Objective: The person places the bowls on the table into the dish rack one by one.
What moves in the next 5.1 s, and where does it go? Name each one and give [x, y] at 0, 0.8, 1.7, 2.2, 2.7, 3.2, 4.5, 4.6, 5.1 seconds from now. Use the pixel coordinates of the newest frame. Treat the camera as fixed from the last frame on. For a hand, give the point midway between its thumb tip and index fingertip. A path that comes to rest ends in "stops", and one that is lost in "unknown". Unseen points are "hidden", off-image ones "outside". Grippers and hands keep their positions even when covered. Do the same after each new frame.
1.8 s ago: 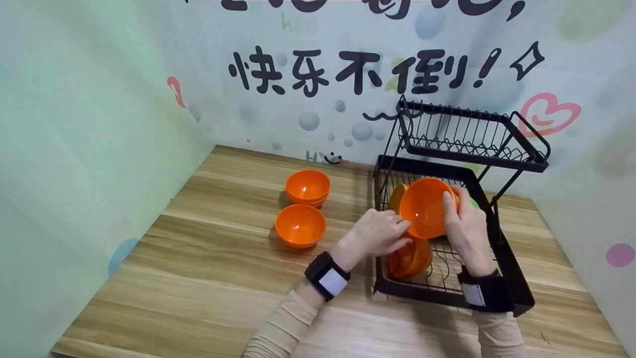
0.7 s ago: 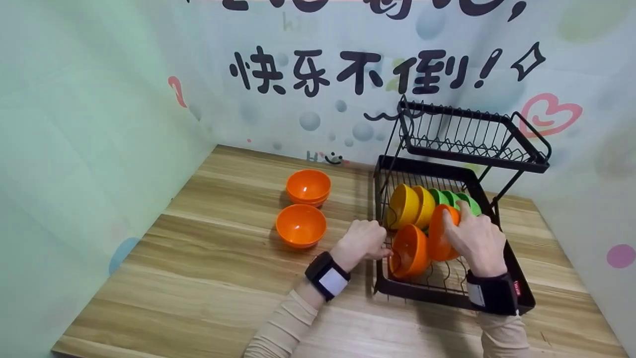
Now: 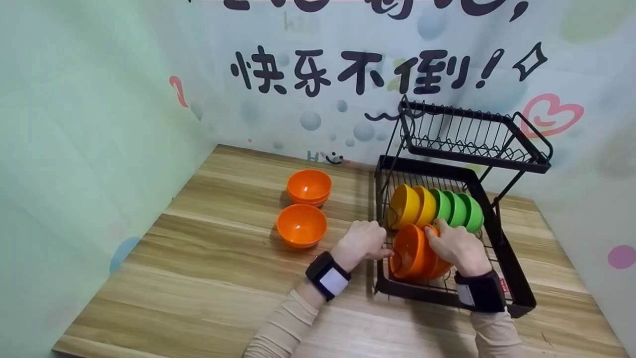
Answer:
orange plastic bowl: [301, 226] [301, 226] [301, 226] [300, 226] [298, 226] [303, 225] [393, 201] [398, 201] [415, 204]
left hand: [382, 241] [382, 240] [334, 210] [326, 213] [326, 216] [331, 215] [388, 217] [391, 218] [403, 222]
right hand: [429, 220] [429, 226] [425, 213] [425, 213] [425, 212] [430, 203] [428, 188] [428, 188] [433, 185]

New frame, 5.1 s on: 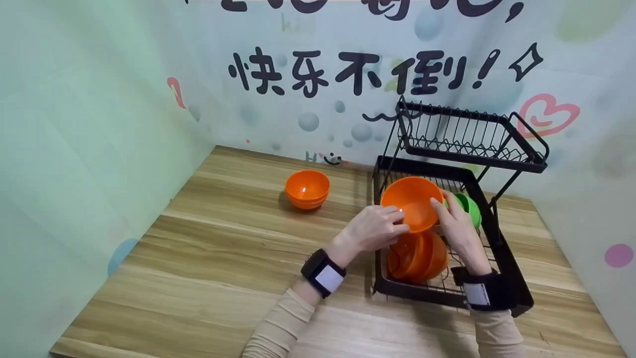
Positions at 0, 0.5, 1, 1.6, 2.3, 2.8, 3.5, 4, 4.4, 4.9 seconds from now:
orange plastic bowl: [412, 204] [419, 205] [432, 208] [457, 210] [462, 230] [455, 249] [451, 255] stops
left hand: [401, 222] [404, 219] [391, 231] [379, 242] [379, 243] [379, 243] [379, 243] [379, 243] [375, 235] [352, 197]
right hand: [431, 185] [433, 185] [447, 185] [471, 187] [467, 201] [450, 219] [442, 230] [442, 227] [442, 226] [446, 216]

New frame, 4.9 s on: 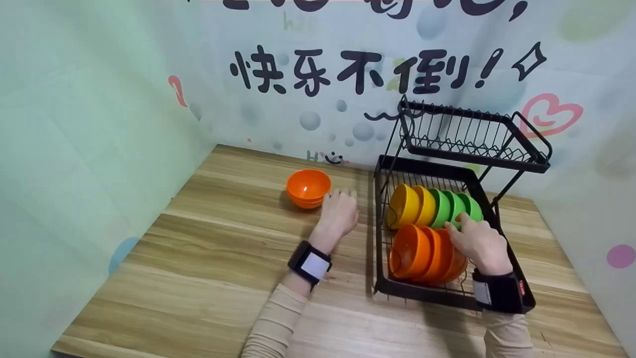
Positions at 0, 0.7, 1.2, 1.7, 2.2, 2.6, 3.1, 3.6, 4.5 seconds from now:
orange plastic bowl: [309, 185] [309, 185] [310, 187] [314, 193] [314, 195] [316, 195] [333, 185] [361, 183] [407, 197]
left hand: [354, 197] [328, 190] [324, 193] [323, 201] [323, 200] [324, 199] [336, 194] [359, 197] [395, 214]
right hand: [448, 216] [447, 212] [446, 212] [446, 212] [447, 211] [449, 204] [447, 197] [438, 193] [432, 188]

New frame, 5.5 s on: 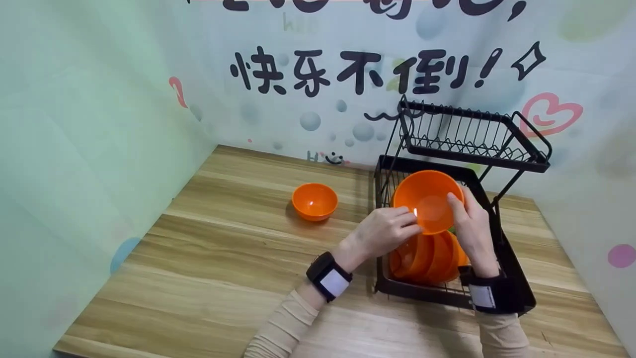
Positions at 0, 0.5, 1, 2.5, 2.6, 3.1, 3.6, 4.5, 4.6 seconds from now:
orange plastic bowl: [428, 202] [441, 205] [459, 208] [477, 244] [477, 247] [474, 253] [473, 254] stops
left hand: [418, 219] [403, 218] [382, 236] stops
right hand: [446, 181] [460, 180] [475, 181] [474, 214] [471, 218] [466, 220] [465, 225] [461, 221] [461, 219]

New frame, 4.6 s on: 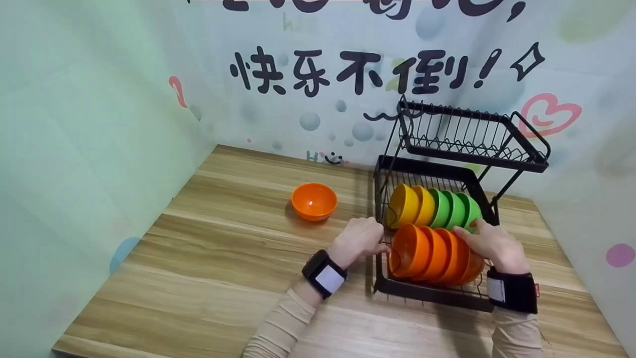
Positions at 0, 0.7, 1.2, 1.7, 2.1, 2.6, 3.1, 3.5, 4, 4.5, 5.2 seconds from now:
orange plastic bowl: [314, 201] [314, 201] [314, 200] [315, 201] [324, 200] [356, 190] [392, 196] [407, 200] [422, 207] [428, 211] [437, 216]
left hand: [380, 240] [345, 203] [329, 207] [328, 207] [332, 206] [353, 199] [377, 207] [394, 213] [406, 219] [412, 223] [409, 218]
right hand: [460, 219] [458, 211] [457, 211] [457, 212] [456, 210] [452, 204] [443, 196] [440, 191] [438, 188] [440, 189] [451, 188]

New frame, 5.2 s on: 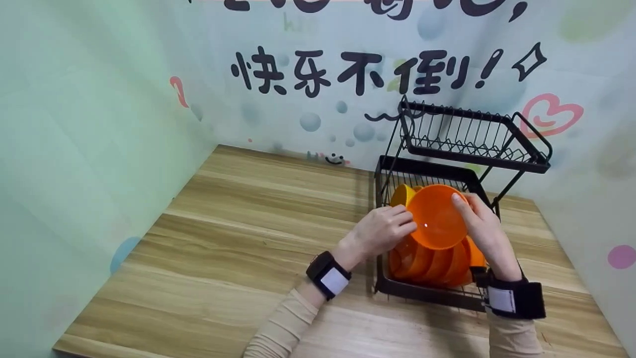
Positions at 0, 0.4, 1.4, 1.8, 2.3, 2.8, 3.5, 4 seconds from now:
orange plastic bowl: [438, 217] [448, 216] [498, 219] [498, 232] [494, 248] [491, 256] [489, 260] [489, 261]
left hand: [411, 219] [389, 229] [378, 238] stops
right hand: [453, 189] [462, 187] [502, 191] [499, 200] [490, 216] [483, 228] [480, 233] [480, 234]

